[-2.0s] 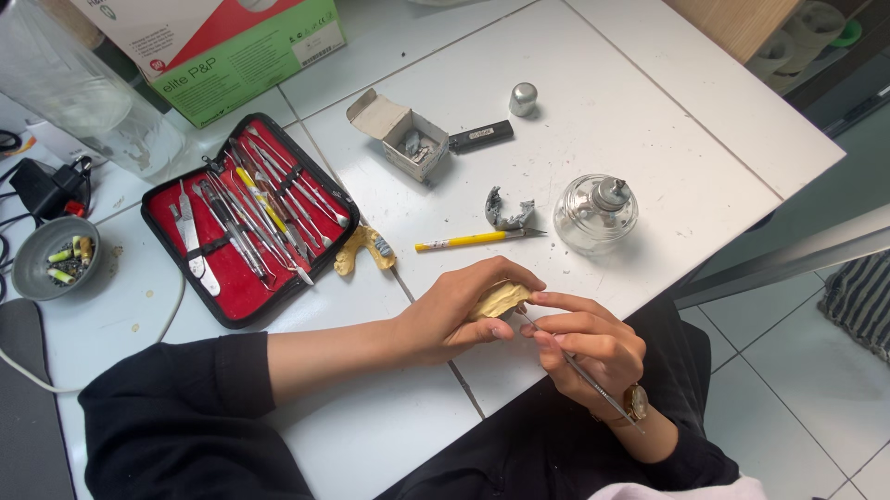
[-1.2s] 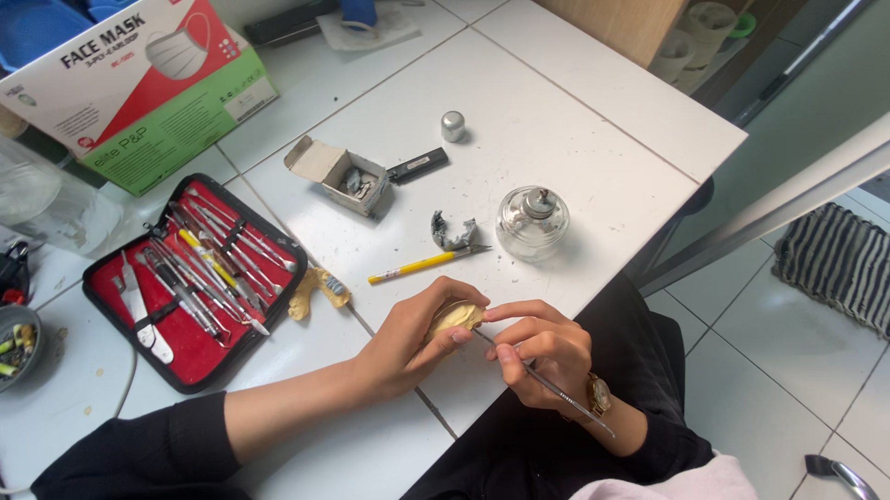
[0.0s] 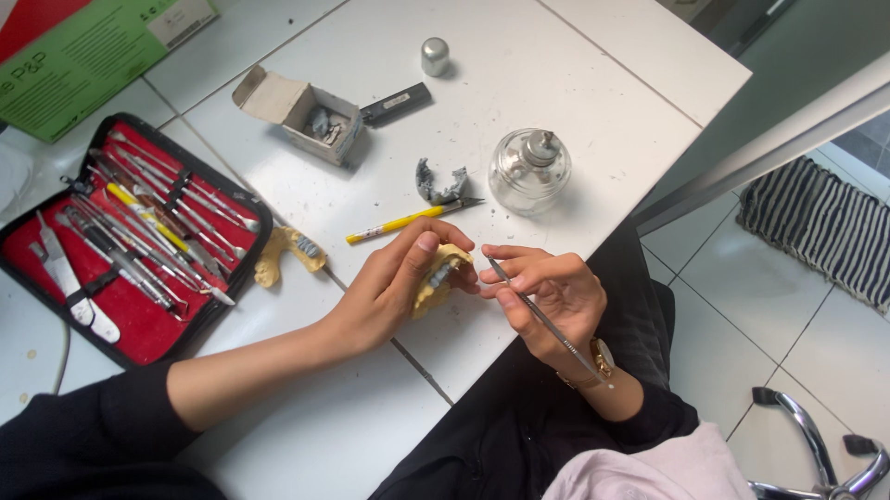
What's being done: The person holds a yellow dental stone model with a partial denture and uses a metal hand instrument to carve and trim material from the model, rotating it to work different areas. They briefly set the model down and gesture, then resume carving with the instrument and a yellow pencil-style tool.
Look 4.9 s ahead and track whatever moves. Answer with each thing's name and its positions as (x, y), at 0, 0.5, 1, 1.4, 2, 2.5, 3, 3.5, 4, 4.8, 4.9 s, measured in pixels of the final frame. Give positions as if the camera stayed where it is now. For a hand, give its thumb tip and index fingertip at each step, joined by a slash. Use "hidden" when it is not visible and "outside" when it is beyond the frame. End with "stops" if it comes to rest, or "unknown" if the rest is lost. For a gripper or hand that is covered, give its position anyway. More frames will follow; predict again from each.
yellow dental stone model with full palate: (439, 276) (350, 310) (347, 264) (362, 263) (362, 257) (362, 263) (360, 273) (360, 265) (362, 267) (367, 271) (368, 272)
thin metal carving instrument: (548, 324) (450, 374) (408, 315) (417, 308) (440, 291) (458, 271) (464, 253) (486, 245) (476, 264) (465, 278) (463, 278)
left hand: (426, 235)/(467, 249) (336, 265)/(388, 293) (333, 209)/(381, 240) (353, 206)/(393, 232) (341, 187)/(393, 226) (372, 320)/(382, 225) (357, 315)/(388, 240) (334, 313)/(389, 222) (368, 331)/(385, 240) (373, 308)/(386, 248) (373, 308)/(386, 250)
right hand: (504, 291)/(522, 278) (400, 333)/(419, 329) (365, 276)/(378, 275) (374, 271)/(387, 269) (394, 257)/(414, 251) (419, 245)/(429, 232) (409, 252)/(414, 243) (419, 245)/(441, 227) (408, 263)/(428, 250) (397, 276)/(412, 269) (396, 277)/(411, 270)

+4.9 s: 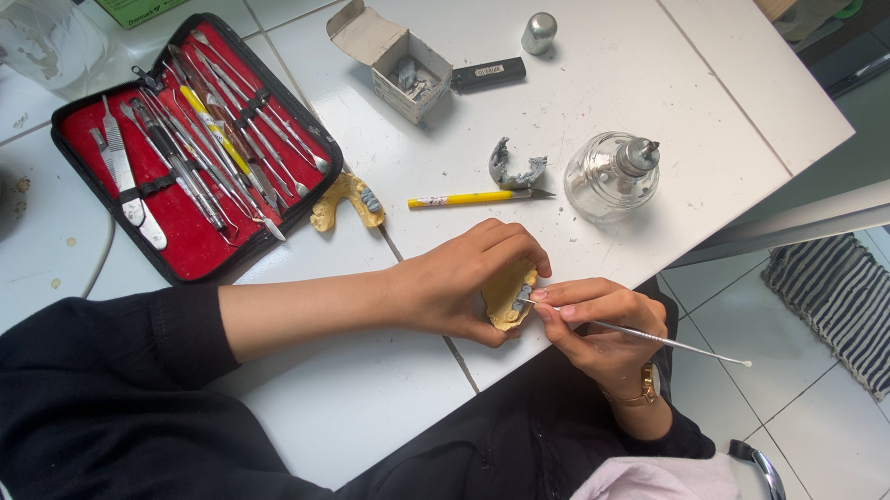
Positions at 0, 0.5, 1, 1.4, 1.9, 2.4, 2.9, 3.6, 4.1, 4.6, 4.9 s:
yellow dental stone model with full palate: (510, 294) (509, 294) (506, 291) (506, 291) (500, 289) (497, 289) (500, 285) stops
thin metal carving instrument: (636, 332) (629, 336) (623, 337) (620, 340) (612, 337) stops
left hand: (507, 335)/(541, 276) (505, 334)/(542, 273) (504, 332)/(540, 271) (502, 331)/(538, 270) (498, 328)/(534, 267) (494, 328)/(529, 266) (497, 326)/(532, 264) stops
right hand: (540, 306)/(569, 306) (537, 308)/(564, 309) (536, 307)/(562, 308) (534, 307)/(562, 308) (528, 305)/(555, 305) (523, 304)/(548, 307) (527, 302)/(551, 304) (525, 302)/(550, 303) (526, 299)/(552, 301) (524, 298)/(550, 299) (522, 301)/(544, 300)

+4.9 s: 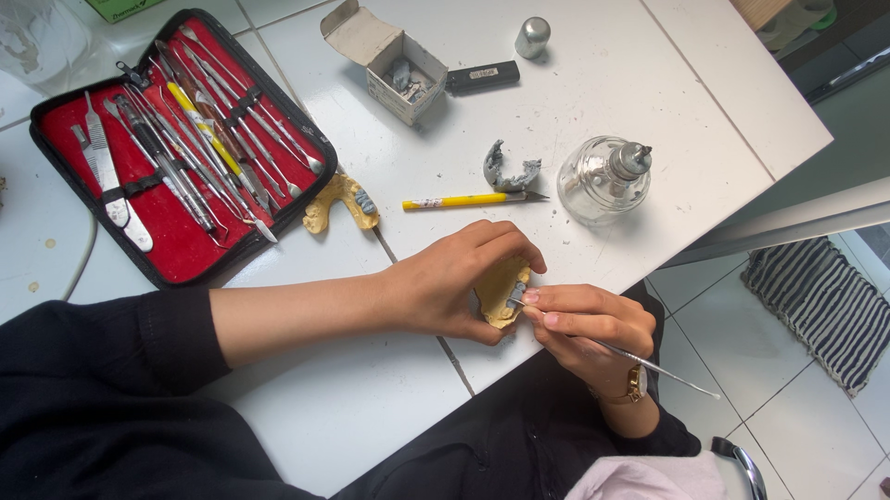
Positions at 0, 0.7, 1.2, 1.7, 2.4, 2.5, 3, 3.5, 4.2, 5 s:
yellow dental stone model with full palate: (502, 292) (502, 292) (508, 298) (522, 297) (527, 302) (527, 301) (528, 298) (524, 300) (505, 296) (520, 301)
thin metal carving instrument: (616, 350) (616, 342) (623, 348) (637, 357) (643, 364) (643, 365) (643, 367) (642, 373) (619, 369) (633, 378)
left hand: (501, 334)/(537, 269) (500, 330)/(539, 265) (505, 336)/(546, 271) (522, 339)/(559, 278) (529, 343)/(560, 284) (530, 342)/(562, 283) (530, 341)/(563, 279) (522, 343)/(558, 281) (504, 338)/(544, 277) (521, 345)/(559, 284)
right hand: (527, 313)/(551, 313) (528, 311)/(549, 308) (537, 312)/(560, 312) (549, 320)/(574, 323) (556, 324)/(581, 327) (557, 322)/(582, 325) (555, 328)/(578, 328) (552, 328)/(576, 331) (533, 319)/(555, 324) (543, 327)/(572, 330)

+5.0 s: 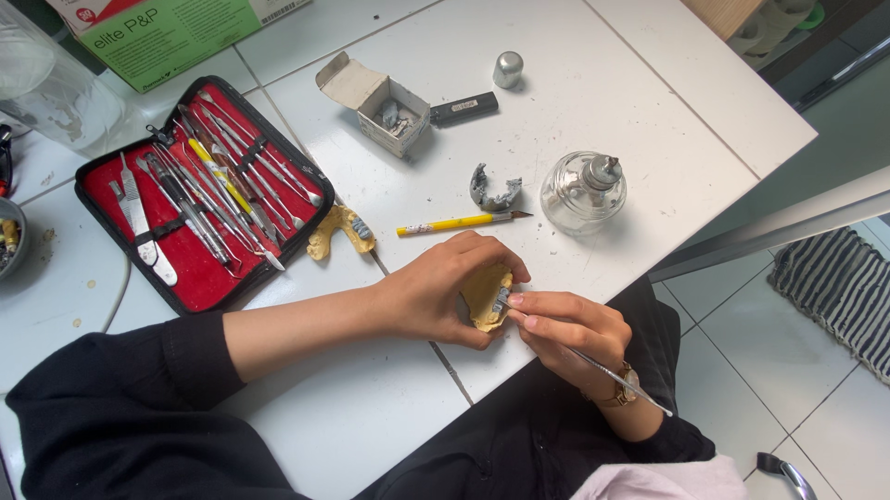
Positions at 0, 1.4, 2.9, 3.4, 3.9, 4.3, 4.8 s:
right hand: (510, 319)/(528, 318) (510, 312)/(529, 315) (518, 317)/(547, 319) (522, 318)/(550, 327) (517, 321)/(544, 326) (518, 318)/(540, 320) (519, 317)/(544, 318)

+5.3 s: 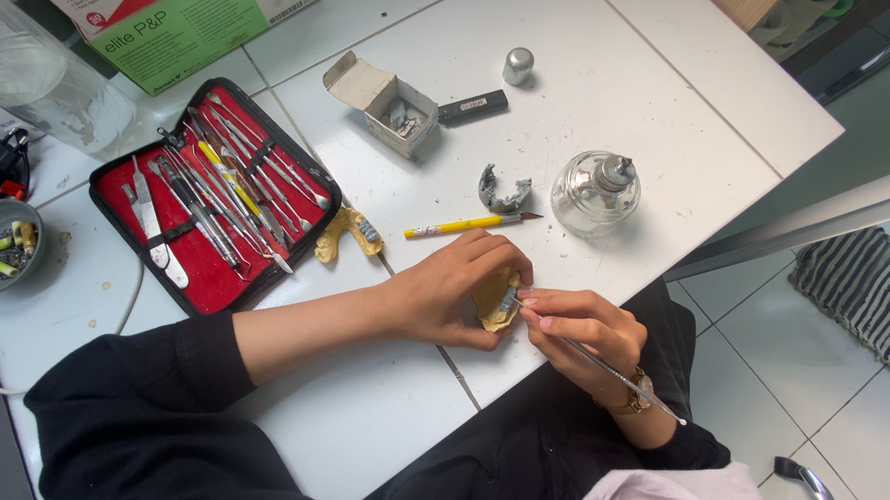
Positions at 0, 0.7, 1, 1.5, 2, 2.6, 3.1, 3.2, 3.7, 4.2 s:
yellow dental stone model with full palate: (498, 299) (496, 297) (490, 300) (492, 296) (496, 286) (509, 297) (507, 285) (502, 271) (492, 241) (495, 243)
thin metal carving instrument: (601, 362) (595, 355) (586, 360) (602, 355) (601, 354) (608, 366) (629, 355) (654, 336) (714, 233) (693, 232)
left hand: (499, 337)/(523, 285) (502, 331)/(526, 278) (495, 335)/(519, 282) (503, 346)/(538, 254) (491, 327)/(537, 231) (505, 338)/(557, 271) (510, 328)/(544, 245) (513, 315)/(529, 217) (513, 279)/(505, 177) (515, 282)/(511, 181)
right hand: (521, 320)/(543, 320) (519, 316)/(541, 314) (510, 320)/(532, 318) (531, 314)/(555, 307) (527, 313)/(547, 313) (525, 320)/(549, 321) (554, 327)/(573, 319) (584, 300)/(607, 294) (671, 183)/(699, 190) (659, 182)/(684, 194)

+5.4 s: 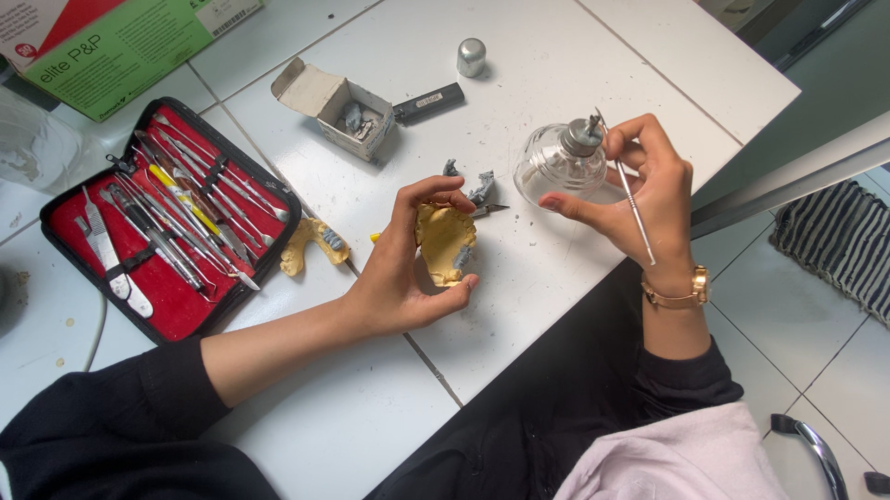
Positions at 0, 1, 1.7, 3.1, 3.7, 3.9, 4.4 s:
thin metal carving instrument: (627, 190) (614, 183) (636, 206) (614, 205) stops
left hand: (471, 282)/(455, 181) (470, 279)/(453, 180) (468, 279)/(452, 180) (465, 285)/(466, 193) (466, 283)/(469, 189) stops
right hand: (546, 194)/(603, 151) (540, 195)/(599, 154) (620, 177)/(651, 175) (589, 179)/(624, 187) (593, 170)/(626, 181) stops

